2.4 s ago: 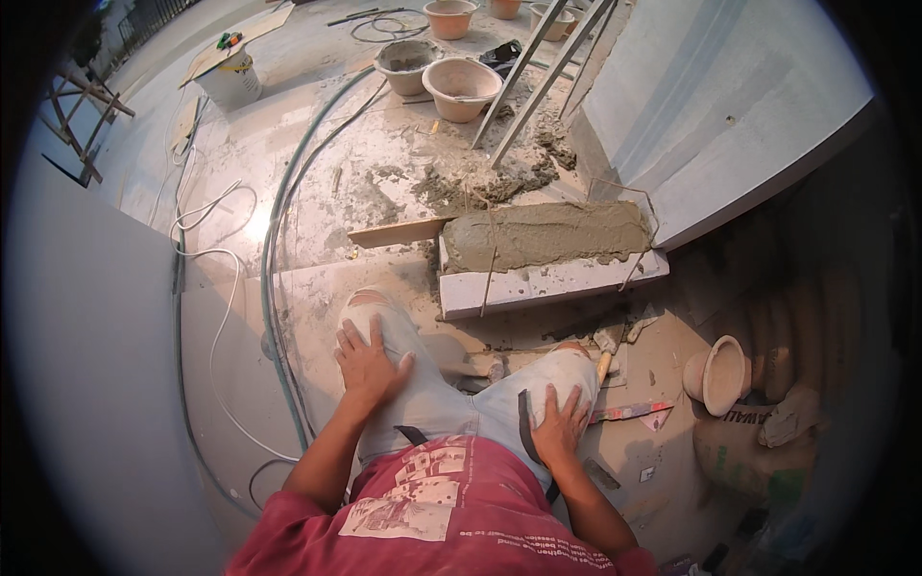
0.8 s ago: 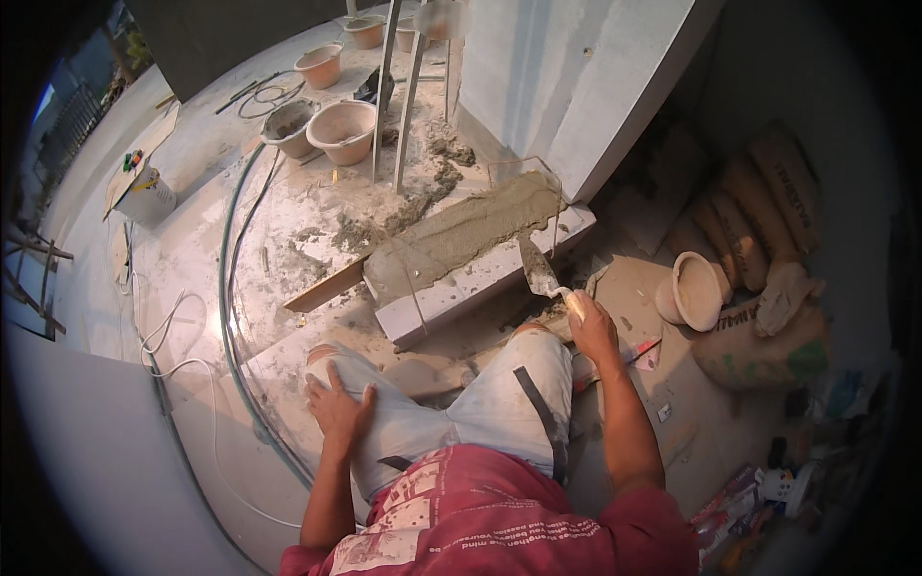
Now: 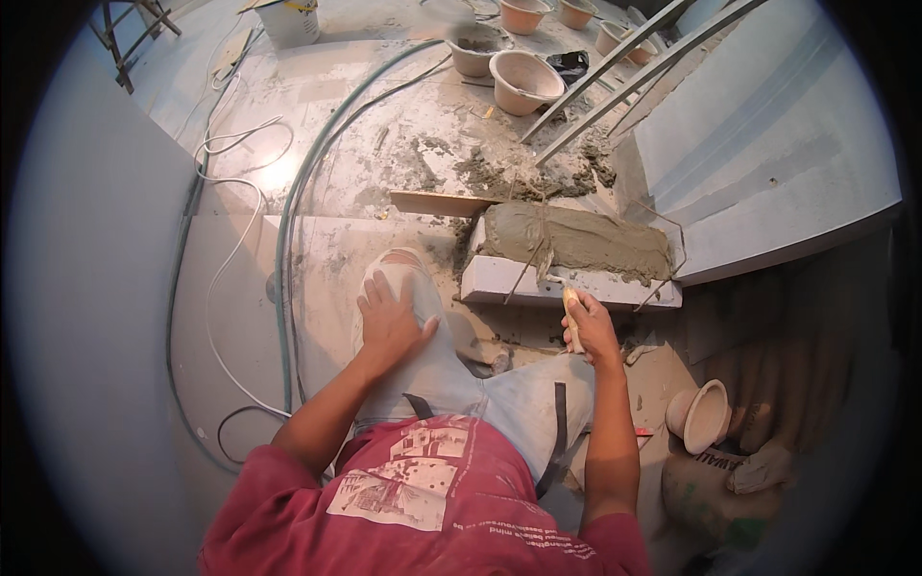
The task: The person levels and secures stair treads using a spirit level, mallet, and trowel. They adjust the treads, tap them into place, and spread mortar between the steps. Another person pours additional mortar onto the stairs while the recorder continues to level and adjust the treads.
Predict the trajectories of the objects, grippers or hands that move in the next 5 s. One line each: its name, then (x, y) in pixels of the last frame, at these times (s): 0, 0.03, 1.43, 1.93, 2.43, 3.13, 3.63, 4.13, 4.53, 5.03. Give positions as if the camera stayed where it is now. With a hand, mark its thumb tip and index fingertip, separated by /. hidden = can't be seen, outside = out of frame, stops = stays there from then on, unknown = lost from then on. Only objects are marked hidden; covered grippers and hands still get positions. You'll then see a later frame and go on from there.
wooden-handled trowel: (555, 279) (554, 277) (556, 250) (553, 245) (553, 227) (554, 271) (621, 277) (652, 318) (616, 368) (619, 373)
right hand: (572, 300)/(569, 293) (570, 298)/(567, 292) (585, 270)/(578, 248) (586, 265)/(575, 244) (587, 248)/(575, 230) (578, 286)/(579, 266) (621, 297)/(632, 288) (637, 330)/(641, 332) (604, 378)/(613, 380) (598, 381)/(614, 374)

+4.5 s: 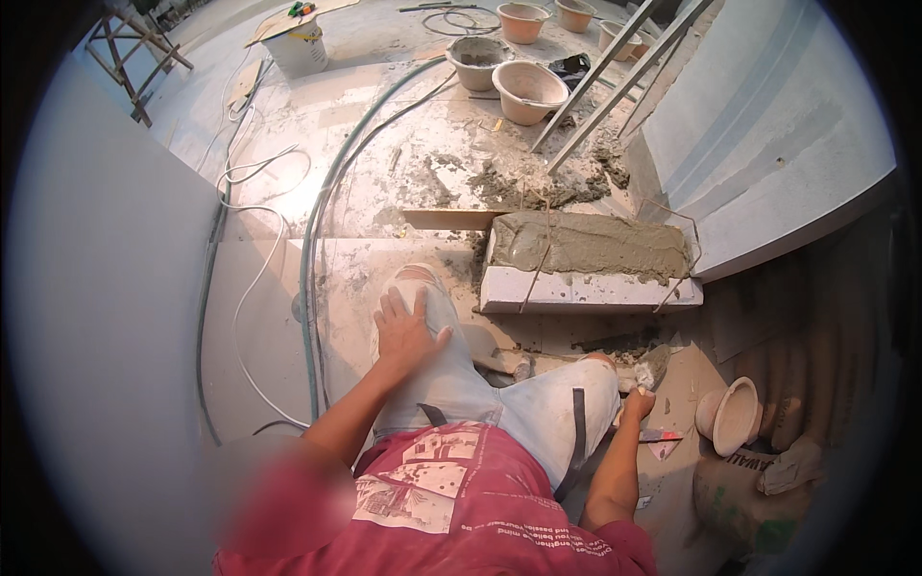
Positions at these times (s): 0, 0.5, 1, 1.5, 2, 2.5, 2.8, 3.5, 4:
left hand: (444, 332)/(416, 288) (457, 325)/(432, 278) (439, 361)/(421, 343) (396, 464)/(367, 433) (307, 385)/(308, 381) (222, 274)/(226, 294) (249, 252)/(248, 267) (239, 172)/(242, 180) (197, 91)/(197, 108)
right hand: (633, 388)/(642, 389) (625, 391)/(641, 383) (553, 514)/(590, 473) outside/(572, 556) (598, 489)/(592, 508) (500, 277)/(498, 295) (460, 150)/(463, 164) (362, 18)/(365, 24) (328, 2)/(327, 7)

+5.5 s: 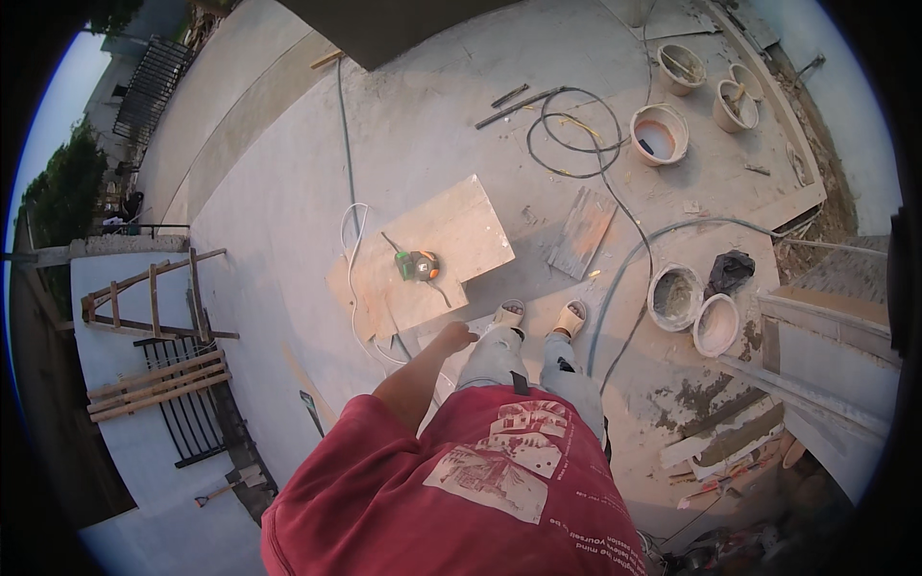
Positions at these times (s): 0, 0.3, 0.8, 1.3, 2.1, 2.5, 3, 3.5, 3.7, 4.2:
green tape measure: (406, 265) (406, 265) (392, 269) (391, 288) (602, 395) (622, 375) (652, 533) outside outside outside
left hand: (475, 344)/(473, 337) (442, 318)/(434, 312) (393, 260)/(387, 276) (398, 281)/(388, 287) (599, 402)/(598, 372) (620, 380)/(620, 358) (630, 531)/(636, 509) outside/(626, 569) outside/(645, 571) outside/(677, 568)
right hand: (594, 442)/(584, 449) (574, 471)/(564, 479) (516, 527)/(504, 534) (497, 483)/(495, 488) outside outside unknown

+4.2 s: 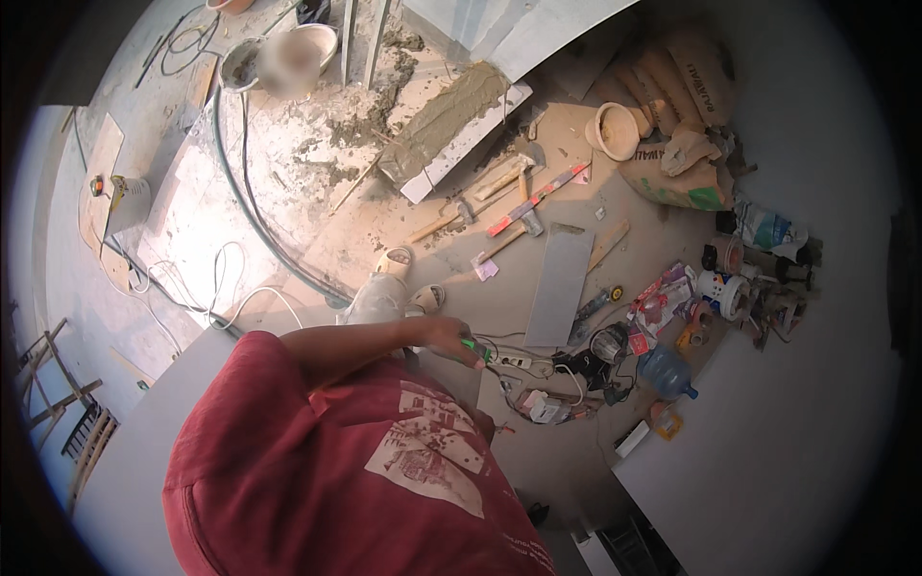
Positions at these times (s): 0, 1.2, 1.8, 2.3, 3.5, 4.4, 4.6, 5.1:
green tape measure: (473, 348) (429, 273) (464, 227) (451, 218) (486, 182) (472, 190) stops
left hand: (480, 370)/(464, 344) (432, 276)/(430, 279) (319, 299)/(319, 301) (332, 296)/(339, 291) (273, 359)/(277, 352) (276, 357)/(280, 351) (280, 360)/(284, 354) (281, 361)/(287, 357)
right hand: (460, 401)/(463, 416) (441, 275)/(439, 271) (484, 210)/(493, 207) (454, 205)/(463, 192) (473, 171)/(486, 171) (457, 180)/(469, 177) stops

